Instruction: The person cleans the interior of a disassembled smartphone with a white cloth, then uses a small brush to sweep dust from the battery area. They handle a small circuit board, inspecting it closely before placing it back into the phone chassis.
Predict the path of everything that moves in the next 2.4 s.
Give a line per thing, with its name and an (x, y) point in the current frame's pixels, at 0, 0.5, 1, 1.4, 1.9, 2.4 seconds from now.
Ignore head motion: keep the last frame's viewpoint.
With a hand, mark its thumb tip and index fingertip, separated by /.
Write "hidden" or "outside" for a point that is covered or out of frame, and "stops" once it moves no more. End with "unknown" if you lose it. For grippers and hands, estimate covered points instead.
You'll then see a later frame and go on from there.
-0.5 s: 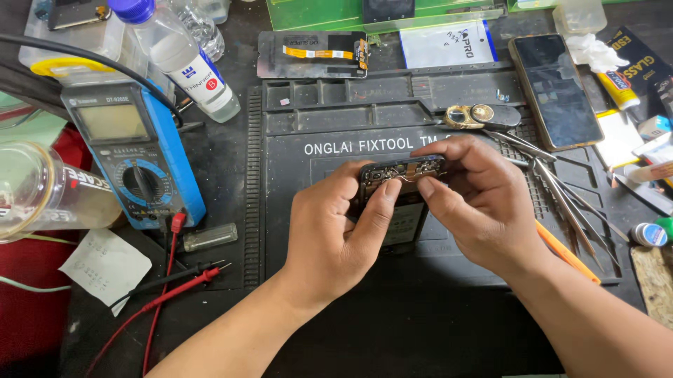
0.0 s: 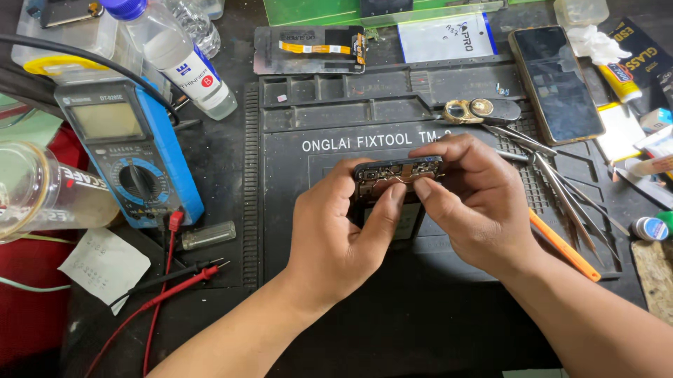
disassembled black smartphone: (394, 195) (395, 193) (407, 183) (422, 185) (428, 187) (422, 190)
left hand: (400, 199)/(394, 181) (385, 193)/(400, 177) (390, 197)/(396, 150) (405, 207)/(408, 158) (404, 208)/(413, 159) (404, 207)/(416, 168)
right hand: (421, 188)/(418, 166) (422, 184)/(423, 160) (436, 173)/(435, 132) (424, 183)/(443, 171) (428, 200)/(456, 187) (422, 203)/(448, 193)

